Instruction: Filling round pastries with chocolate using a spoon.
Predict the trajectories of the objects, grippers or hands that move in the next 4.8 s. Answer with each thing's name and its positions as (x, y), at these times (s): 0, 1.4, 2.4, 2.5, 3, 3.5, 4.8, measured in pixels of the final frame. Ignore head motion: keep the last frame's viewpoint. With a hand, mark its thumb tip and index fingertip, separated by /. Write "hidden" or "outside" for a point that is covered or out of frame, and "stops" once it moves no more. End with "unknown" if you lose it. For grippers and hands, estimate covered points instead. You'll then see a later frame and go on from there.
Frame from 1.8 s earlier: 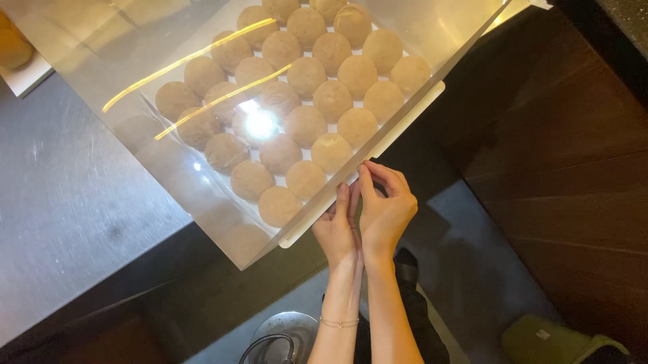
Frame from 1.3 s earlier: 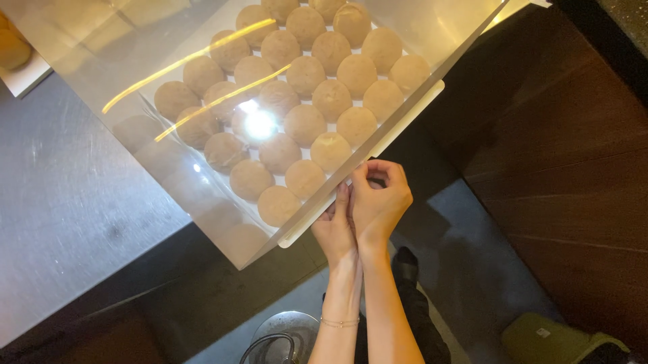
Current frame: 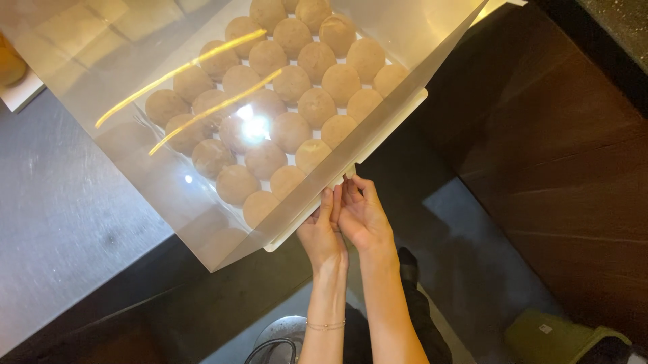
clear plastic box cover: (238, 91) (248, 92) (257, 76) (267, 77) (281, 96) (311, 86) (270, 91)
white tray of round pastries: (275, 111) (271, 106) (275, 93) (282, 98) (277, 111) (303, 98) (282, 99)
small strip of tape: (350, 172) outside (511, 11) stops
small strip of tape: hidden hidden hidden hidden hidden (373, 160) (353, 166)
left hand: (326, 192)/(316, 180) (328, 206)/(321, 193) (246, 206)/(247, 202) (262, 213)/(259, 206) (373, 170)/(376, 160) (346, 184)/(340, 172) (340, 183)/(334, 174)
right hand: (356, 176)/(348, 177) (526, 8)/outside (404, 173)/(392, 145) (387, 175)/(379, 143) (442, 78)/(435, 83) (373, 167)/(374, 161) (360, 161)/(362, 159)

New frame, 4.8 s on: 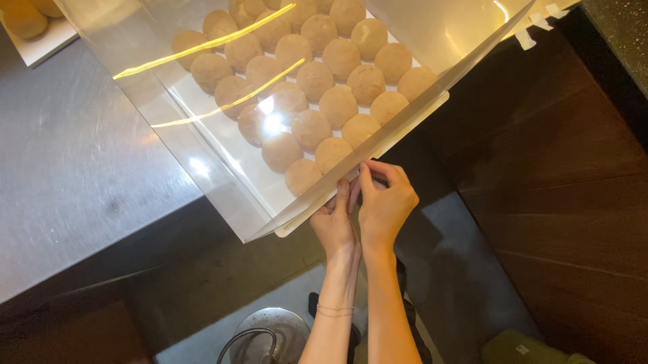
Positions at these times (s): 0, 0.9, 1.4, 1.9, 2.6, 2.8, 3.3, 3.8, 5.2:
clear plastic box cover: (283, 81) (276, 85) (278, 85) (276, 83) (250, 86) (241, 81) (236, 75) (247, 100) outside
white tray of round pastries: (294, 91) (295, 92) (299, 95) (302, 93) (290, 100) (290, 100) (289, 91) (278, 137) (173, 188)
small strip of tape: (358, 168) (362, 167) (366, 172) (365, 173) (520, 114) (572, 9) (575, 7) stops
left hand: (342, 183)/(337, 173) (341, 187)/(336, 176) (340, 190)/(330, 179) (339, 188)/(328, 176) (321, 201)/(304, 189) (299, 210)/(295, 202) (393, 156)/(372, 147) (310, 232)/(304, 218) outside
right hand: (366, 164)/(368, 162) (363, 170)/(368, 165) (370, 180)/(368, 182) (370, 173)/(362, 170) (509, 130)/(507, 125) (536, 33)/(543, 23) (516, 53)/(518, 36) (470, 56)/(449, 51) outside

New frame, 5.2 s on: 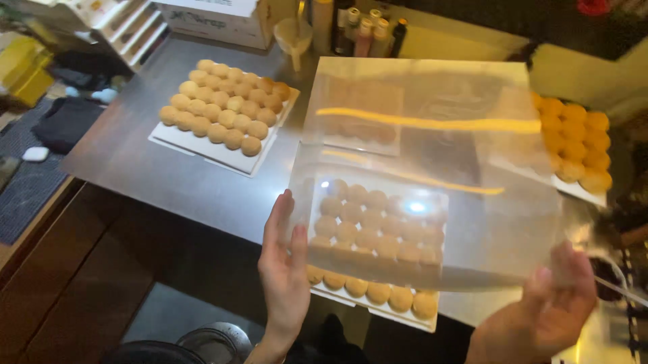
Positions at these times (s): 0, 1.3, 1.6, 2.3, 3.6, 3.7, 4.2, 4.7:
white tray of round pastries: (373, 253) (373, 253) (373, 253) (422, 269) (443, 300) (427, 283) (366, 252) (384, 251)
white bowl of chocolate: (605, 278) (605, 278) (605, 278) (605, 278) (605, 278) (605, 278) (605, 278) outside
right hand: (541, 273)/(576, 258) outside (246, 266)/(228, 288) (428, 355)/(419, 337) (521, 289)/(513, 285) (494, 244)/(482, 245) (414, 167)/(412, 164) outside

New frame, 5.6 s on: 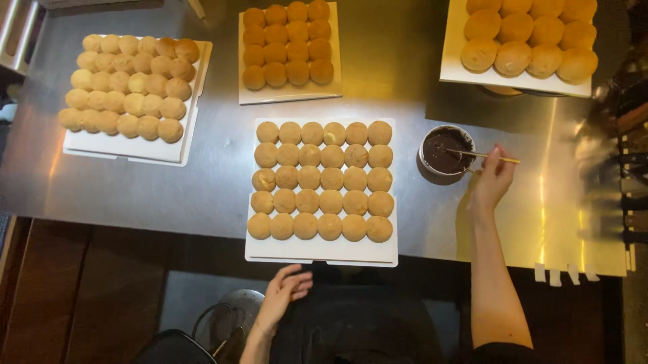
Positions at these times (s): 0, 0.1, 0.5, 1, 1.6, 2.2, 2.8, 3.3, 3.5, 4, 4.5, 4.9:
long metal spoon: (482, 155) (472, 153) (453, 157) (481, 181) (468, 179) (446, 156) (213, 141) (206, 144) (207, 144) (229, 142) (275, 154) (312, 148)
round golden pastry: (267, 132) (267, 132) (280, 138) (279, 135) (277, 132) (216, 123) (209, 148) (210, 150) (211, 150) (210, 150) (207, 144) (243, 151)
left hand: (288, 272)/(290, 262) (275, 273)/(281, 276) (285, 148)/(276, 126) (287, 152)/(276, 131) (283, 148)/(271, 128) (199, 123)/(227, 121) (211, 150)/(230, 149) (209, 149)/(232, 153) (211, 149)/(232, 153) (211, 149)/(229, 150) (217, 148)/(219, 142) (260, 159)/(250, 144)
right hand: (496, 151)/(494, 147) (485, 153)/(475, 153) (464, 169)/(465, 167) (508, 202)/(493, 193) (473, 207)/(471, 200) (488, 191)/(476, 184) (266, 166)/(266, 164) (263, 166)/(263, 164) (262, 167)/(262, 164) (288, 158)/(287, 160) (330, 166)/(320, 168) (368, 171)/(358, 170)

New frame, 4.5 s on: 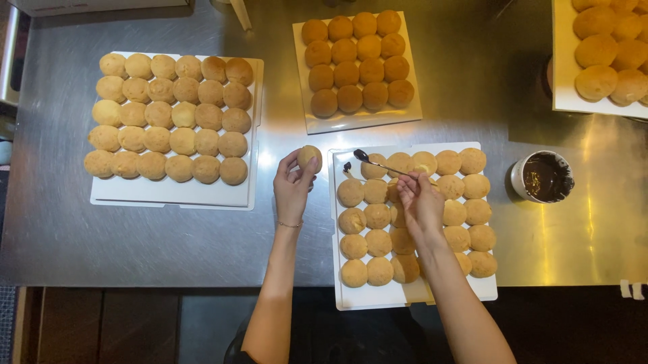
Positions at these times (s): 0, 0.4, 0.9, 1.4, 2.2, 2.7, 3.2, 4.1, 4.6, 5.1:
long metal spoon: (390, 169) (442, 166) (582, 208) (559, 192) (559, 177) (392, 183) (386, 191) (420, 173) (564, 198) (550, 196)
round golden pastry: (309, 159) (344, 165) (347, 158) (343, 159) (336, 161) stops
round golden pastry: (374, 167) (374, 167) (374, 167) (365, 152) (322, 134) (312, 159) (311, 163) (355, 157) (360, 161) hidden
round golden pastry: (399, 164) (399, 164) (399, 164) (399, 164) (399, 164) (399, 164) (399, 164) (399, 164) (399, 164) (371, 158)
left hand: (315, 161)/(305, 151) (359, 171)/(341, 152) (364, 158)/(349, 143) (368, 162)/(365, 144) (295, 128)/(314, 125) (308, 160)/(307, 148) (312, 164)/(308, 151) (362, 164)/(353, 141) (369, 165)/(359, 153) (381, 170)/(375, 150)
right hand: (424, 173)/(410, 174) (476, 181)/(464, 180) (604, 216)/(587, 210) (572, 201)/(560, 196) (584, 202)/(572, 196) (410, 193)/(403, 191) (394, 202)/(395, 199) (444, 187)/(432, 185) (596, 210)/(572, 204) (567, 208)/(555, 201)

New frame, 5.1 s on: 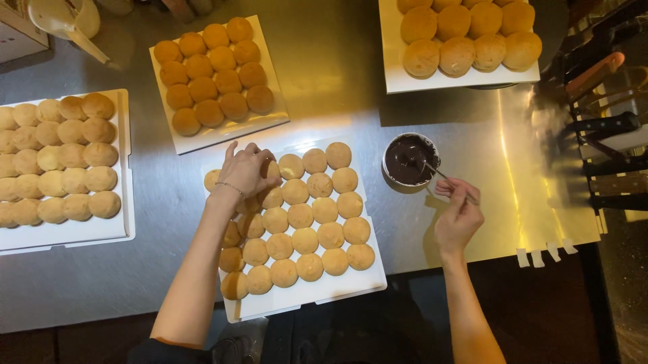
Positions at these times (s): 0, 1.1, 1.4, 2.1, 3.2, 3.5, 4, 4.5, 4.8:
long metal spoon: (443, 176) (276, 184) (258, 193) (278, 187) (439, 175) (405, 176) (421, 174) (364, 167) (285, 183)
round golden pastry: (267, 170) (168, 162) (165, 170) (175, 171) hidden hidden hidden (254, 167) (254, 167)
round golden pastry: (291, 167) (291, 167) (291, 167) (291, 167) (291, 167) (276, 164) (266, 148) (192, 139) (187, 151)
left hand: (278, 180)/(271, 161) (153, 162)/(179, 154) (152, 169)/(174, 160) (176, 175)/(178, 155) (287, 162)/(278, 158) (287, 173)/(278, 153) (278, 156)/(264, 140) (162, 138)/(195, 126) (173, 149)/(188, 135)
right hand: (459, 186)/(451, 180) (292, 195)/(290, 192) (265, 205)/(261, 200) (292, 195)/(289, 191) (455, 182)/(446, 178) (413, 188)/(410, 183) (449, 192)/(437, 186) (396, 174)/(381, 171) (291, 193)/(290, 190)

